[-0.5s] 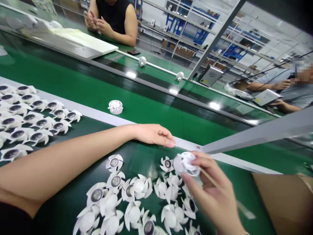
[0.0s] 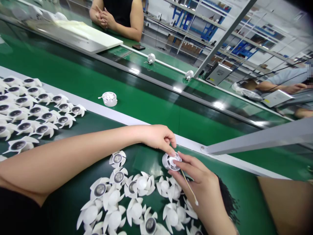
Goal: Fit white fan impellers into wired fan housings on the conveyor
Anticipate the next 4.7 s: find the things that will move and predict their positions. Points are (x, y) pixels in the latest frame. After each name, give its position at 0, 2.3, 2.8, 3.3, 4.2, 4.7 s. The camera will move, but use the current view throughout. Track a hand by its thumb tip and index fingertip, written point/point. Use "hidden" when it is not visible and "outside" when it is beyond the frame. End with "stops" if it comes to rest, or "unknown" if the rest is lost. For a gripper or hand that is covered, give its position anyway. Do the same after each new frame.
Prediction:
white wired fan housing: (172, 161) (212, 128) stops
left hand: (174, 159)/(174, 149) (159, 161)/(163, 143) (162, 160)/(163, 143) (166, 155)/(163, 141) (164, 160)/(164, 143) (167, 166)/(168, 155)

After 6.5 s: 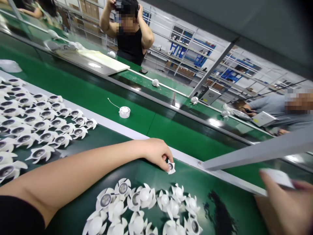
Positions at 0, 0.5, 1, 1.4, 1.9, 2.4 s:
white wired fan housing: hidden (171, 167) (171, 167) (174, 171) (133, 101) (133, 101)
white fan impeller: hidden hidden hidden hidden (143, 183) (171, 165)
left hand: (170, 173)/(173, 164) (176, 162)/(173, 156) (173, 166)/(168, 157) (180, 178)/(161, 163) (148, 195)/(153, 188) (169, 174)/(174, 168)

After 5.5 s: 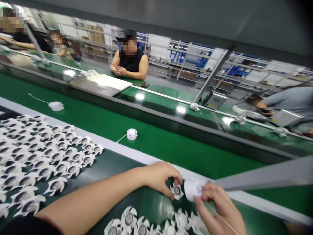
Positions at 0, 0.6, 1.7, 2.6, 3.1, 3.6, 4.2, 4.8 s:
white wired fan housing: (194, 189) (185, 187) (202, 162) stops
white fan impeller: hidden hidden (178, 233) (171, 203) stops
left hand: (175, 203)/(182, 187) (180, 199)/(185, 179) (185, 192)/(174, 177) (174, 211)/(172, 191) (173, 206)/(172, 190) stops
right hand: (199, 198)/(206, 204) (186, 198)/(188, 191) (209, 182)/(205, 164) outside outside outside outside outside

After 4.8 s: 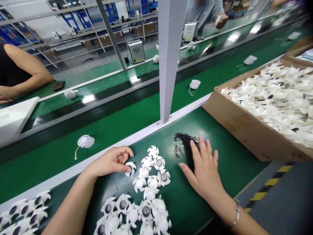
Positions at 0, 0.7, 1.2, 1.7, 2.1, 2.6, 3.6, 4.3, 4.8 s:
white wired fan housing: (195, 84) (195, 84) (195, 84) (195, 84) (195, 84) (195, 84) (160, 122) (133, 153) (118, 126)
white fan impeller: (130, 168) (130, 168) (130, 159) (130, 159) (130, 159) (131, 159) (127, 159) hidden hidden
left hand: (132, 171)/(132, 159) (132, 170)/(132, 159) (132, 169)/(134, 152) (133, 165)/(133, 154) (132, 164)/(131, 156) (133, 164)/(132, 156) (127, 155)/(128, 149) (129, 153)/(131, 146) (136, 157)/(135, 150)
right hand: (182, 161)/(190, 142) (188, 156)/(185, 155) (185, 151)/(184, 149) (132, 155)/(131, 159) (133, 157)/(131, 158) (139, 159)/(132, 160) (134, 136)/(138, 126) (134, 158)/(131, 156) (145, 135)/(142, 122)

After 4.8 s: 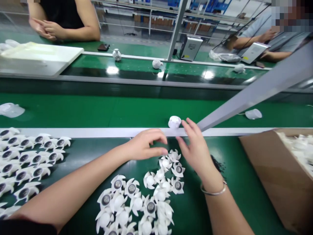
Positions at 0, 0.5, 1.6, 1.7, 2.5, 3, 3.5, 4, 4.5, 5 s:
white wired fan housing: (253, 114) (253, 114) (253, 114) (253, 114) (253, 114) (253, 114) (253, 114) (253, 114) (174, 121) (158, 142)
white fan impeller: (174, 156) (168, 149) (160, 145) (160, 144) (159, 145) (160, 144) (161, 145) (160, 145) (159, 145) hidden
left hand: (169, 154)/(167, 146) (169, 170)/(174, 158) (162, 140)/(161, 137) (162, 148)/(162, 140) (159, 151)/(162, 143) (159, 151)/(162, 143) (159, 151)/(163, 143) (159, 152)/(163, 143) (158, 155)/(165, 135) (160, 139)/(162, 128)
right hand: (181, 136)/(182, 122) (202, 158)/(200, 164) (190, 150)/(188, 155) (191, 149)/(188, 153) (163, 145)/(161, 147) (163, 145)/(161, 147) (161, 143)/(163, 144) (174, 129)/(174, 131) (171, 124)/(176, 118) (164, 150)/(159, 146)

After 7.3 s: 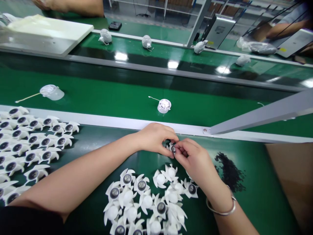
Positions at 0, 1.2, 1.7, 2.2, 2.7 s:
left hand: (173, 155)/(175, 146) (175, 157)/(178, 144) (174, 156)/(181, 140) (176, 134)/(178, 126) (176, 143)/(179, 137)
right hand: (177, 149)/(175, 151) (259, 146)/(256, 139) unknown

